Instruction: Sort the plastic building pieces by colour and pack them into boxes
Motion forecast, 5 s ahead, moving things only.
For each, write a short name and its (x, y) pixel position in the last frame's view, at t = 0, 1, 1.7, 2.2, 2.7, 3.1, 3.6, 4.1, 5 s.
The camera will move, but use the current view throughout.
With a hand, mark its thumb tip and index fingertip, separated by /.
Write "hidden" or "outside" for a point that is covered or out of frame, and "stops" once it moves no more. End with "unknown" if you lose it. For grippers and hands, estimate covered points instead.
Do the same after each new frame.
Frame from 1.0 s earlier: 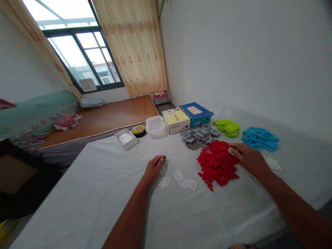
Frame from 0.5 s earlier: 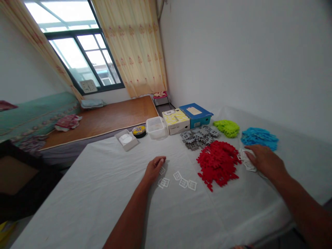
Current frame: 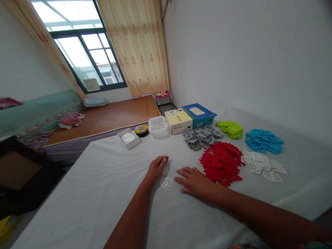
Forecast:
white square window piece: (189, 181) (189, 181) (189, 181) (189, 181) (190, 179) (190, 177) (248, 152) hidden hidden
right hand: (183, 192)/(175, 181) (182, 185)/(178, 182) (249, 153)/(245, 150) (220, 160)/(215, 157) (190, 186)/(185, 185) (195, 180)/(188, 179) (249, 152)/(245, 148) (254, 156)/(251, 154) (190, 189)/(185, 187)

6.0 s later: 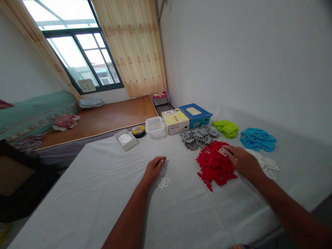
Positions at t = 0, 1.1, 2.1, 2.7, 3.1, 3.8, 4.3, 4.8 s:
white square window piece: (165, 182) (165, 182) hidden (250, 149) hidden hidden hidden hidden
white square window piece: (161, 185) (161, 185) (161, 185) (161, 185) (161, 185) (172, 179) (176, 178) (176, 178)
white square window piece: (162, 171) (162, 171) (162, 171) (162, 171) (162, 171) (185, 164) (202, 160) (254, 152)
right hand: (226, 154)/(222, 149) (172, 196)/(166, 177) (179, 184)/(176, 184) (250, 148)/(250, 147) (215, 156)/(211, 152) (176, 187)/(172, 186) (208, 165)/(202, 162) (252, 152)/(249, 149)

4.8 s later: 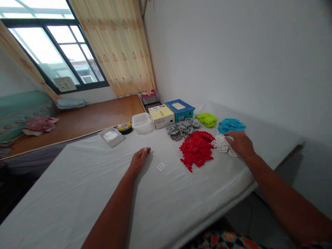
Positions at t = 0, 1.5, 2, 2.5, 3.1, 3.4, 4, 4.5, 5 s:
white square window piece: (161, 167) hidden (229, 139) hidden hidden hidden hidden hidden hidden
left hand: (148, 149)/(150, 150) (148, 149)/(151, 150) (148, 149)/(150, 149) (156, 156)/(156, 154) (159, 159)/(161, 161) (160, 161)/(163, 163) (161, 162)/(163, 162) (160, 161)/(162, 161) (159, 158)/(160, 159)
right hand: (225, 137)/(223, 136) (161, 174)/(160, 175) (231, 138)/(226, 137) (178, 205)/(177, 203) (162, 204)/(158, 207) (163, 197)/(157, 202) (163, 198)/(158, 203) (162, 199)/(157, 202) (161, 199)/(155, 202)

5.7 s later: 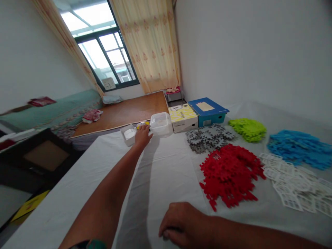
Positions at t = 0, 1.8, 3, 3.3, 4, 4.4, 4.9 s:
clear plastic lid: (160, 120) (120, 140) (134, 165) stops
handful of lime green pieces: (248, 128) (248, 128) (248, 128) (248, 128) (242, 124) (240, 124) (249, 124)
left hand: (152, 134)/(151, 127) (107, 153)/(102, 145) (163, 177)/(164, 172) (163, 178)/(167, 171) stops
right hand: (168, 238)/(159, 239) (169, 227)/(162, 221) (243, 147)/(235, 142) (242, 136)/(241, 119) (240, 133)/(241, 120) (242, 129)/(242, 119) (251, 124)/(254, 118)

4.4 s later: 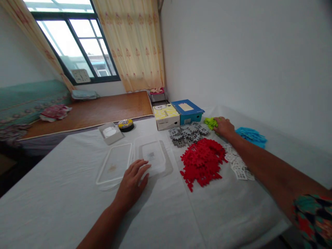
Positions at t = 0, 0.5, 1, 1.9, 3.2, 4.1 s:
handful of lime green pieces: (212, 123) (218, 123) (216, 115) (149, 155) stops
handful of lime green pieces: hidden hidden hidden (210, 135) hidden (219, 120)
left hand: (146, 174)/(151, 166) (147, 174)/(151, 166) (146, 172)/(145, 159) (148, 176)/(137, 156) stops
right hand: (214, 127)/(214, 119) (220, 123)/(221, 119) (212, 112)/(214, 110) (141, 136)/(142, 134) unknown

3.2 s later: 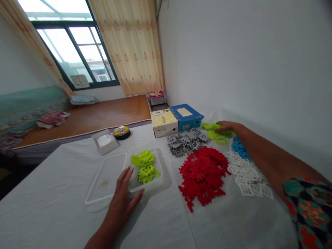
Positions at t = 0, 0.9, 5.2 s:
handful of lime green pieces: hidden (221, 126) (148, 164)

